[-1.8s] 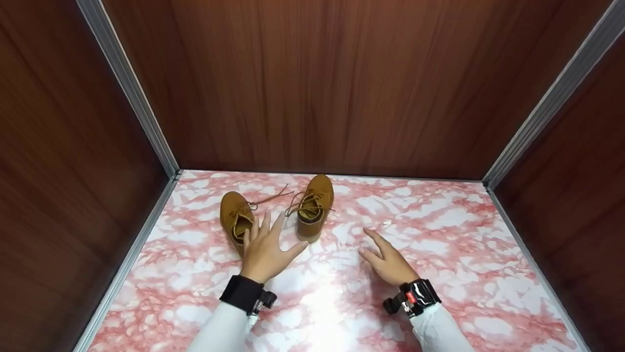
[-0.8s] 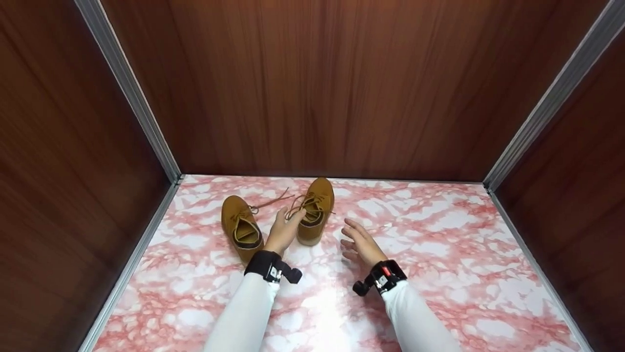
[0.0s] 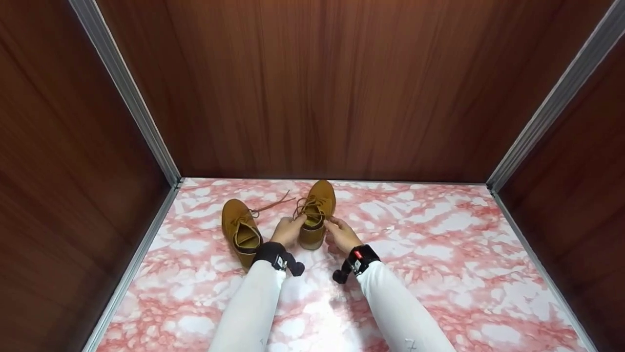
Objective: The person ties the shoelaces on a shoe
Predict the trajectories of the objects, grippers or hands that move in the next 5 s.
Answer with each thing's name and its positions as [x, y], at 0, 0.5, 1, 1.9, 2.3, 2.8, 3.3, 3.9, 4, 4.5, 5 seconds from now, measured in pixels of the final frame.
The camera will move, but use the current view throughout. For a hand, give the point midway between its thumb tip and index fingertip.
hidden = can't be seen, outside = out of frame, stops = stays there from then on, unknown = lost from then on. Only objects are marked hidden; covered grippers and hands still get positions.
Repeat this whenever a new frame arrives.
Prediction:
tan suede shoe: [316, 214] [318, 214] [329, 224] [338, 247] [338, 252] stops
brown shoelace: [311, 205] [315, 207] [326, 214] [334, 237] [336, 243] [336, 244] [337, 245] [337, 245] [338, 244] [345, 225] [350, 230]
left hand: [305, 215] [313, 218] [326, 228] [337, 256] [336, 262] [325, 259] [323, 262] [323, 257] [322, 256] [322, 249] [316, 239]
right hand: [330, 216] [332, 218] [345, 226] [354, 254] [354, 259] [363, 256] [358, 259] [351, 259] [354, 250] [388, 215] [412, 212]

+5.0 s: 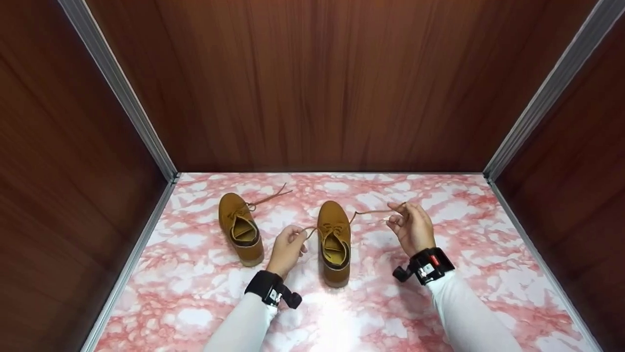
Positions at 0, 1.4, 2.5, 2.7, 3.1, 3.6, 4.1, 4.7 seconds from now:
brown shoelace: [346, 221] [339, 231] [355, 229] [356, 229] [354, 229] [354, 228] [354, 224] [347, 218]
left hand: [312, 231] [305, 220] [348, 202] [343, 212] [336, 218] [338, 219] [346, 217] [350, 219]
right hand: [407, 202] [389, 222] [389, 213] [390, 214] [389, 212] [388, 207] [380, 191] [359, 172]

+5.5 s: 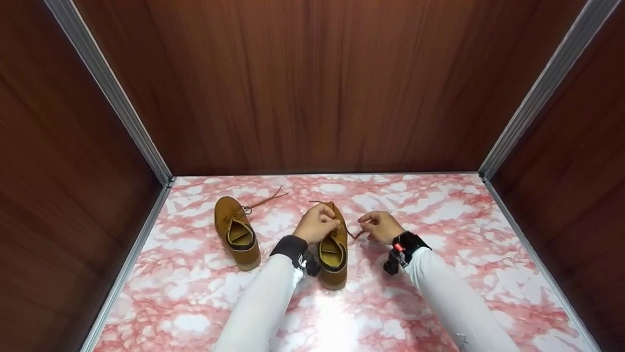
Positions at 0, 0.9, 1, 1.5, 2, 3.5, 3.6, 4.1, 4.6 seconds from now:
brown shoelace: [345, 228] [344, 224] [344, 224] [344, 219] [343, 220] [339, 221] [338, 220] [332, 223] [328, 226]
right hand: [365, 220] [360, 239] [363, 237] [370, 228] [374, 223] [355, 212] [353, 212] [345, 220] [339, 227]

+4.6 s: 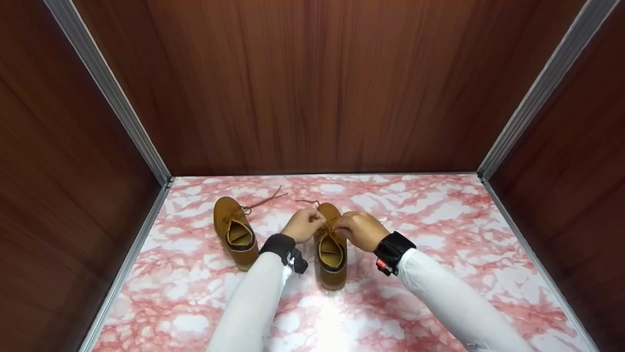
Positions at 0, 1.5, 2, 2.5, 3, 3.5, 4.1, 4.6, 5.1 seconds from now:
left hand: [330, 218] [324, 230] [324, 230] [325, 228] [325, 227] [328, 225] [332, 212] [328, 205] [326, 203]
right hand: [339, 228] [339, 226] [335, 230] [341, 230] [340, 228] [373, 201] [366, 193] [367, 198] [361, 201]

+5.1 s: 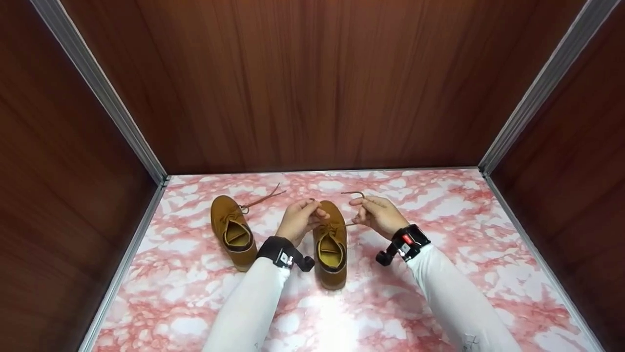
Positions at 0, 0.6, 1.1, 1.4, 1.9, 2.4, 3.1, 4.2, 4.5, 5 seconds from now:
left hand: [325, 202] [319, 203] [310, 210] [311, 219] [309, 231] [311, 236] [311, 236] [310, 205] [312, 213] [315, 228]
right hand: [361, 200] [369, 197] [380, 202] [383, 210] [377, 219] [380, 219] [381, 219] [378, 220] [380, 213] [353, 194]

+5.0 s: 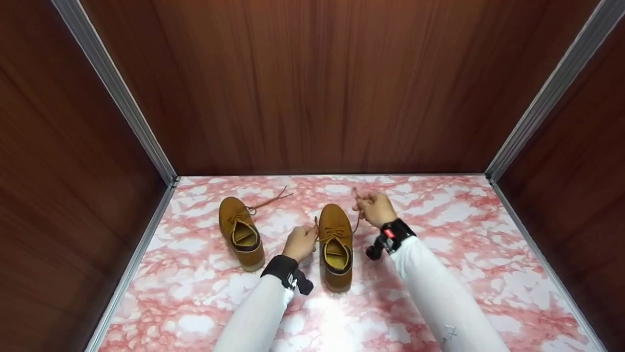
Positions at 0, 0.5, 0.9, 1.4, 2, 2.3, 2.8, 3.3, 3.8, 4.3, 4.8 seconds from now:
brown shoelace: [340, 233] [331, 227] [326, 229] stops
left hand: [321, 230] [321, 233] [321, 229] [322, 227] [312, 221] [310, 218] [323, 213] [323, 219] stops
right hand: [359, 197] [345, 203] [339, 228] [328, 237] [338, 232] [341, 229] [343, 227] [344, 227] [345, 224] stops

